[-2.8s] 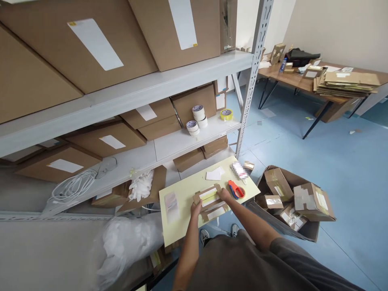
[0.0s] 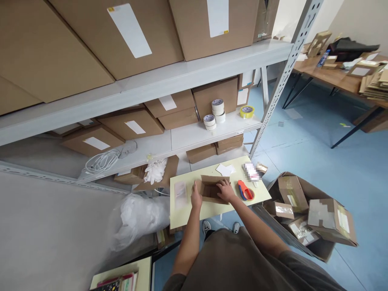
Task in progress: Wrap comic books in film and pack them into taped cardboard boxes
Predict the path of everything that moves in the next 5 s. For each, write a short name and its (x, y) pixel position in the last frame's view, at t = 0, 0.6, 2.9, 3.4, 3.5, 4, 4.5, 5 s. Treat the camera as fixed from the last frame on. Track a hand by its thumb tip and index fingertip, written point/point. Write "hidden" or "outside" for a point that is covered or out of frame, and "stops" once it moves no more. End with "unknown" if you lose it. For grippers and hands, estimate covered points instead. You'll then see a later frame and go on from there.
small cardboard box: (212, 190) (213, 193) (213, 185) (213, 185) (213, 185) (206, 185) (209, 185) (205, 185)
film-wrapped comic book: (180, 195) (180, 195) (164, 204) (183, 192) (196, 188) (201, 190) stops
left hand: (202, 191)/(195, 181) (210, 207)/(198, 189) (164, 202)/(167, 202) (182, 191)/(182, 186) (196, 186)/(196, 184) (198, 191)/(199, 193) (200, 194)/(196, 186) (199, 196)/(197, 190)
right hand: (219, 195)/(215, 185) (222, 206)/(218, 182) (173, 201)/(175, 199) (192, 192)/(193, 184) (203, 186)/(205, 178) (210, 177)/(209, 166) (221, 182)/(223, 173) (213, 194)/(213, 183)

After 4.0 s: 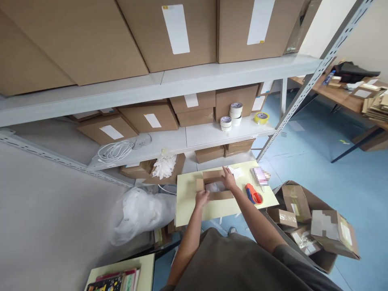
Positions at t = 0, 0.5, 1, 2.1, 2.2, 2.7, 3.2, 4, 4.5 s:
small cardboard box: (215, 185) (217, 185) (213, 185) (215, 187) (214, 186) (220, 188) (220, 189) stops
red and blue tape dispenser: (253, 194) (253, 194) (253, 194) (253, 194) (253, 194) (251, 190) (252, 191) (227, 186) (229, 187)
left hand: (209, 189)/(209, 191) (211, 192)/(206, 184) (209, 194)/(206, 189) (213, 192)/(208, 182) (213, 192)/(208, 181) (221, 202)/(214, 182) (221, 205)/(214, 183) (217, 196)/(213, 182) (225, 178)/(224, 181)
right hand: (222, 176)/(222, 166) (233, 183)/(234, 174) (224, 194)/(223, 183) (226, 188)/(230, 179) (228, 188)/(231, 179) (251, 194)/(252, 192) (249, 194)/(250, 191) (231, 190)/(230, 188) (232, 193)/(232, 191)

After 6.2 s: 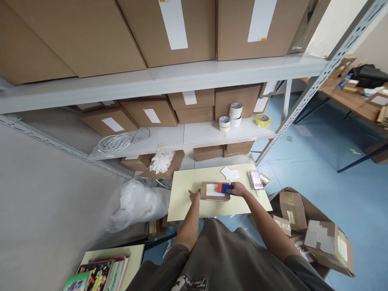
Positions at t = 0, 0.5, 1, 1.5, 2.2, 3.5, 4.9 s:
small cardboard box: (214, 191) (217, 191) (221, 192) (207, 187) (215, 192) (209, 188) (209, 185)
red and blue tape dispenser: (226, 188) (226, 189) (246, 194) (219, 185) (215, 187) (213, 189) (226, 185)
left hand: (200, 189)/(196, 188) (207, 186)/(206, 189) (211, 186)/(212, 190) (196, 183)/(195, 186) (206, 183)/(208, 184) (197, 182)/(197, 181) (195, 182)/(193, 183)
right hand: (228, 191)/(230, 189) (226, 188)/(232, 189) (247, 193)/(252, 196) (220, 184)/(226, 188) (215, 186)/(221, 187) (215, 187)/(219, 191) (228, 184)/(233, 188)

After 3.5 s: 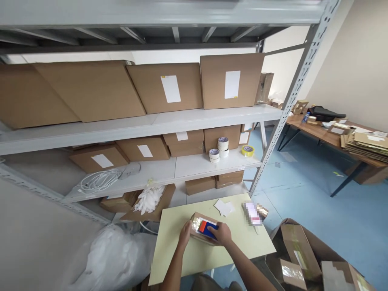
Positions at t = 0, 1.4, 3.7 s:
red and blue tape dispenser: (208, 229) (221, 222) (242, 230)
left hand: (190, 221)/(191, 221) (188, 222)/(185, 223) (201, 221)/(200, 221)
right hand: (210, 226)/(215, 231) (224, 220)/(230, 225) (216, 226)/(214, 223)

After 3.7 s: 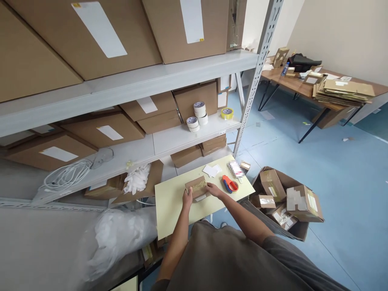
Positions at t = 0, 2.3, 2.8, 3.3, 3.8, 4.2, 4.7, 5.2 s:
small cardboard box: (198, 189) (192, 179) stops
white shipping label: (213, 171) hidden hidden (210, 164) (215, 166) (214, 164) (215, 162) (199, 174)
left hand: (190, 187)/(190, 187) (178, 186)/(178, 182) (182, 182)/(182, 178) (203, 170)/(204, 164) (210, 172)/(211, 170) (210, 168)/(209, 169) unknown

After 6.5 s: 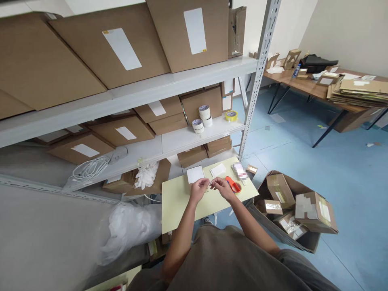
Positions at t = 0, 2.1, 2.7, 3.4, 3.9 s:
white shipping label: (208, 185) (111, 205) (170, 180) (199, 181) (200, 181)
left hand: (209, 182)/(208, 179) (108, 209)/(118, 207) (172, 189)/(172, 186) (196, 185)/(194, 185) (197, 187)/(197, 187)
right hand: (212, 182)/(212, 185) (143, 180)/(149, 180) (173, 183)/(177, 185) (204, 186)/(206, 182) (207, 187)/(208, 185)

